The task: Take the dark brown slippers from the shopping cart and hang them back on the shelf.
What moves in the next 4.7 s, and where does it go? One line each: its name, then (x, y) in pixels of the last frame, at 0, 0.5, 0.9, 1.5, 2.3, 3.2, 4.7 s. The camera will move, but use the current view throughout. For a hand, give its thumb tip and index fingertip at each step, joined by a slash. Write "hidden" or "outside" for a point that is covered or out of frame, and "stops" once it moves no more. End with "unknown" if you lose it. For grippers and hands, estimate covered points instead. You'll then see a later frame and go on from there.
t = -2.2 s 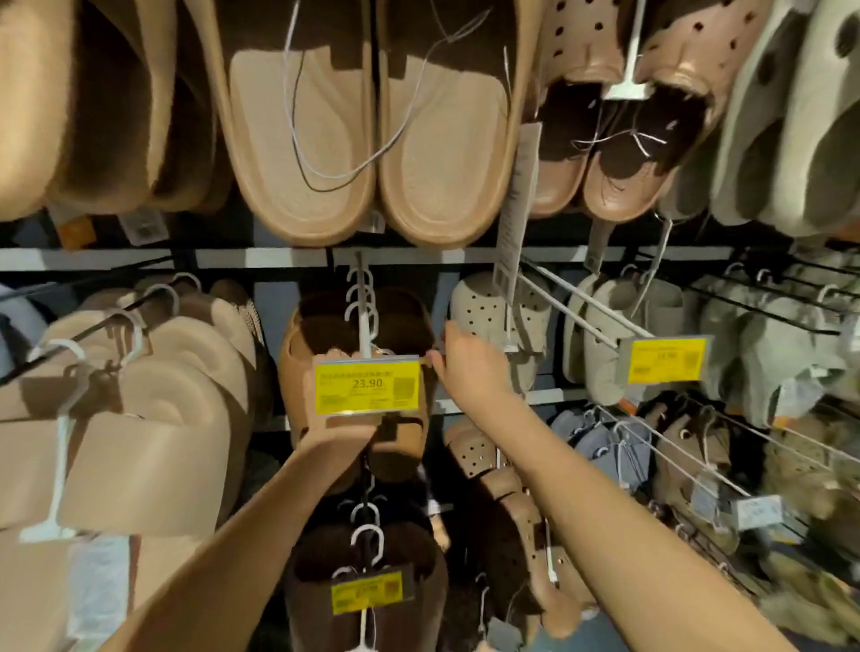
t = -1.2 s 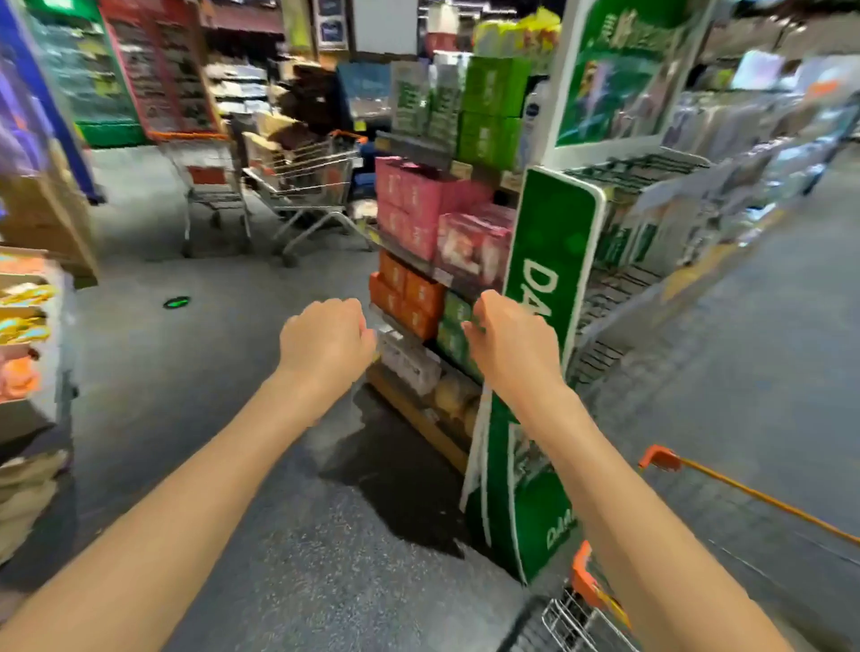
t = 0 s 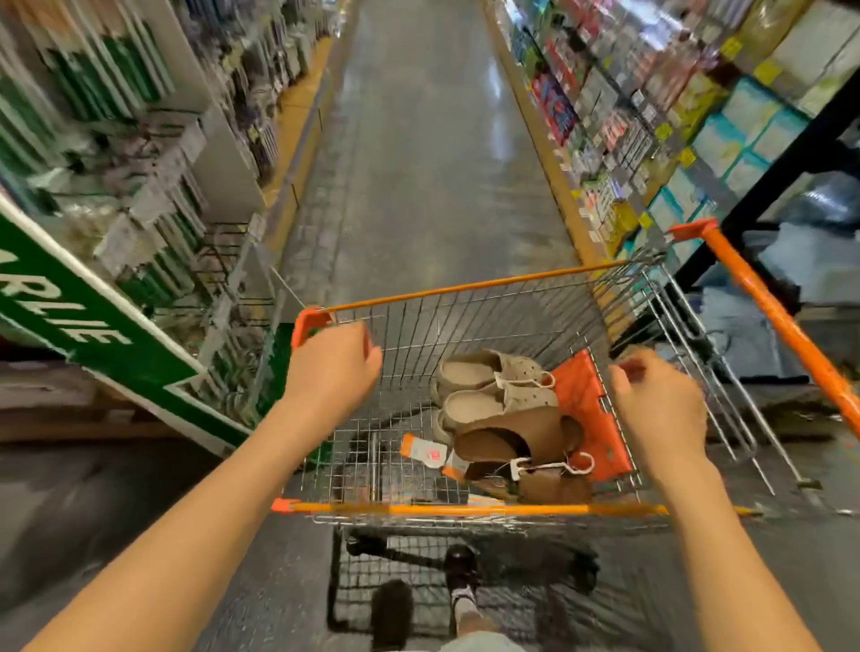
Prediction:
dark brown slippers: (524, 454) (524, 454) (524, 454) (522, 452) (532, 439) (416, 297) hidden
left hand: (374, 337)/(364, 347) (510, 331)/(498, 334) (560, 396)/(552, 385) (571, 438)/(563, 417) (563, 440)/(559, 425) (404, 274)/(389, 274) unknown
right hand: (617, 365)/(629, 373) (646, 339)/(652, 334) (627, 417)/(624, 407) (591, 443)/(582, 431) (595, 419)/(581, 413) (422, 221)/(408, 217) unknown

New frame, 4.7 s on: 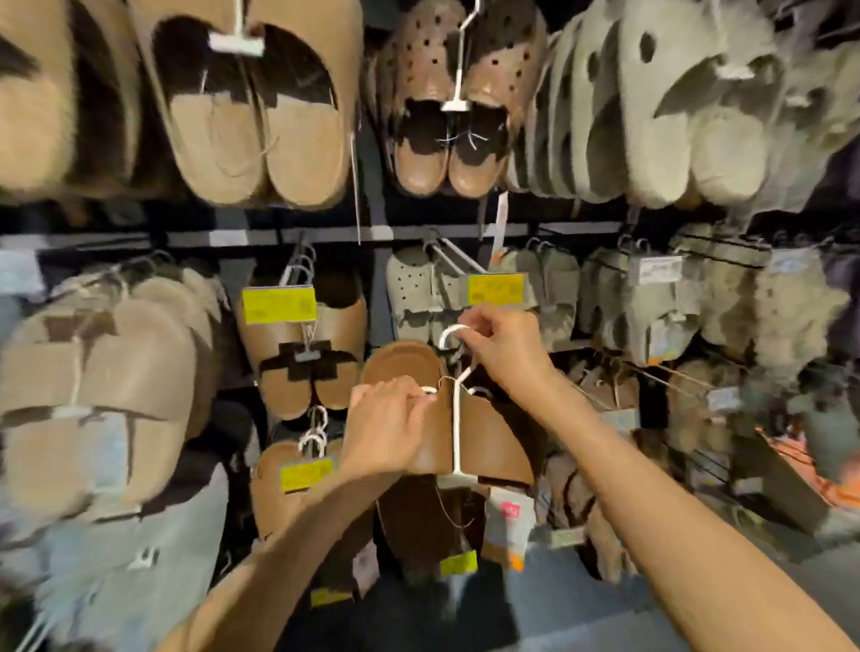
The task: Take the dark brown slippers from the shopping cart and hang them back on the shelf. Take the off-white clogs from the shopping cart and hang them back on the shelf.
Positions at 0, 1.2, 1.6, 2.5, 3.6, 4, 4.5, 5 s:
dark brown slippers: (450, 457) (335, 372) (305, 375) (305, 382) stops
left hand: (429, 388)/(422, 404) (281, 323)/(284, 325) (271, 325)/(274, 334) (256, 335)/(238, 334) unknown
right hand: (456, 326)/(459, 324) (307, 255)/(309, 263) (295, 270)/(293, 281) (338, 294)/(343, 295) unknown

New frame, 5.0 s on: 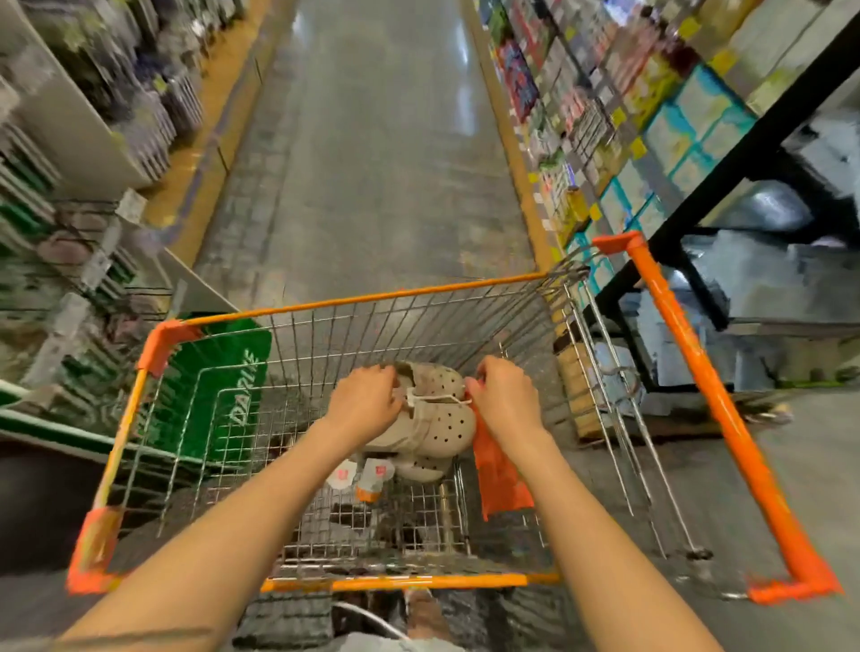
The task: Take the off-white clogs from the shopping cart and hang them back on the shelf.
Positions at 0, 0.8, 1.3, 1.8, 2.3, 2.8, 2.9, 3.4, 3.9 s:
off-white clogs: (419, 410) (419, 410) (415, 404) (417, 409) (430, 388) (345, 317) (257, 312) hidden hidden
left hand: (403, 391)/(395, 380) (416, 382)/(399, 366) (430, 395)/(411, 374) (409, 400)/(415, 370) (425, 366)/(418, 362) (338, 321)/(329, 327) (259, 322)/(258, 339) unknown
right hand: (471, 372)/(481, 374) (482, 367)/(484, 361) (463, 389)/(460, 379) (468, 390)/(462, 392) (434, 339)/(429, 342) (301, 279)/(297, 287) (196, 277)/(181, 271) unknown

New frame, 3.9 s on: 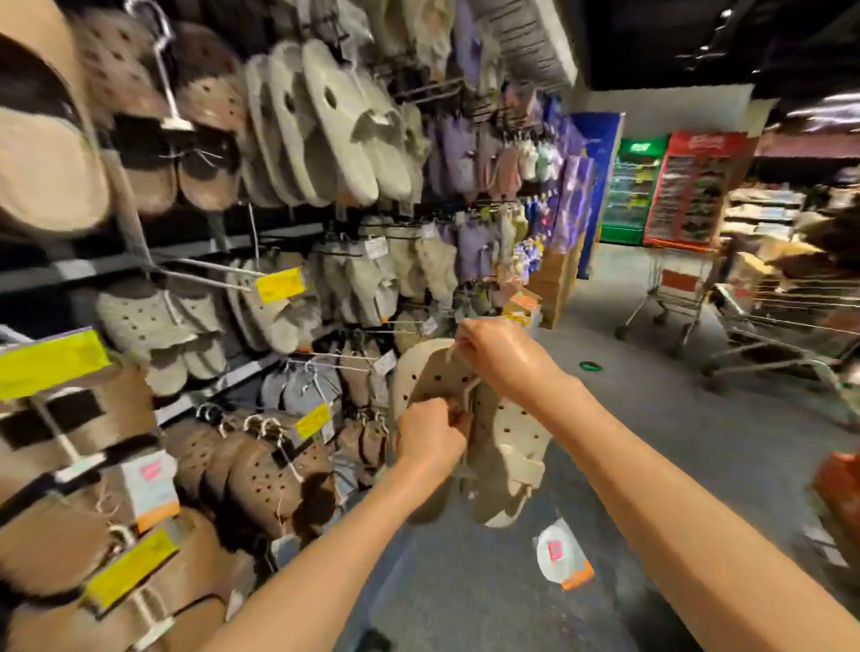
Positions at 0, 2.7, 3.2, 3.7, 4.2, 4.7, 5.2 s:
off-white clogs: (470, 433) (210, 311) (219, 307) (228, 302) hidden hidden hidden
left hand: (466, 410)/(455, 421) (198, 310)/(202, 321) unknown

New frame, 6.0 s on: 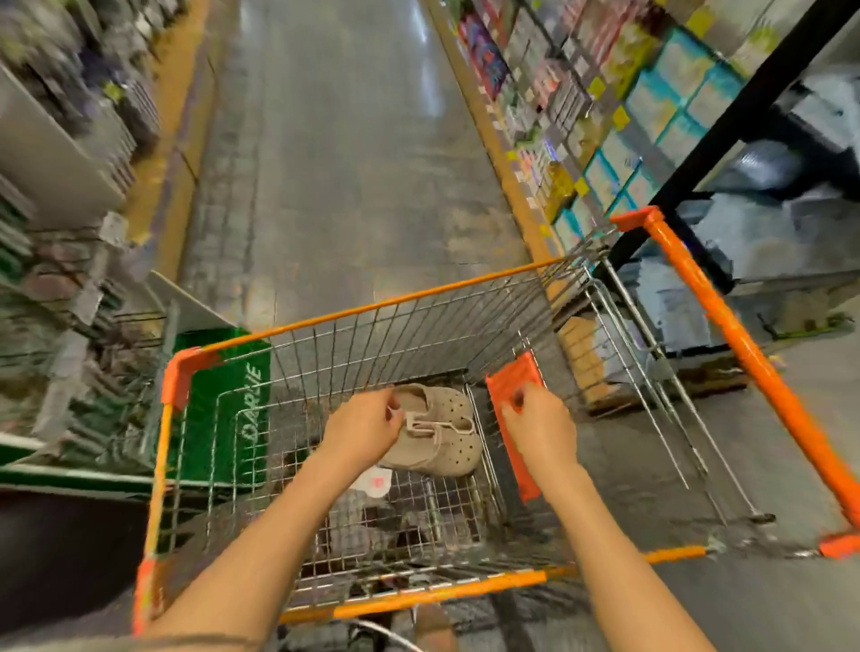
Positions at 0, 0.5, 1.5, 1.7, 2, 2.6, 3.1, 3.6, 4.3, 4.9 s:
off-white clogs: (427, 430) (427, 430) (423, 424) (423, 424) (424, 427) (427, 404) (443, 353) (171, 345) hidden hidden
left hand: (400, 404)/(399, 401) (434, 382)/(424, 370) (437, 418)/(422, 408) (440, 427)/(424, 411) (426, 429)/(418, 403) (412, 433)/(410, 433) (423, 321)/(420, 322) (126, 329)/(126, 341) unknown
right hand: (505, 398)/(514, 401) (490, 375)/(498, 373) (467, 423)/(474, 428) (467, 425)/(469, 421) (465, 425)/(465, 419) (455, 372)/(448, 365) (451, 279)/(441, 267) (47, 190)/outside unknown

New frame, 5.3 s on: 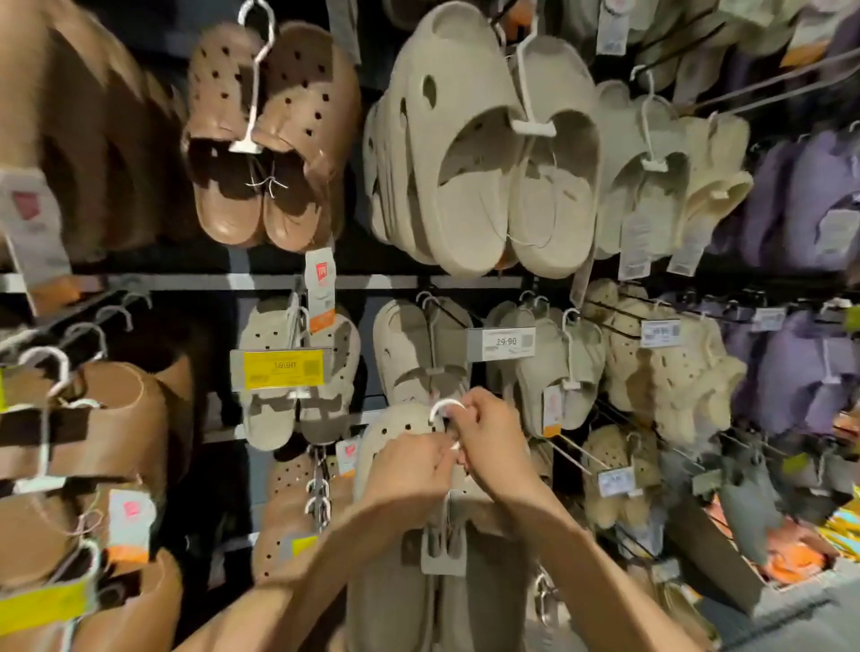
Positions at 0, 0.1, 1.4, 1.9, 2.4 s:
off-white clogs: (441, 538) (409, 521) hidden hidden (294, 398)
left hand: (452, 443)/(445, 466) (420, 430)/(417, 455) unknown
right hand: (447, 402)/(451, 419) (414, 392)/(417, 410) unknown

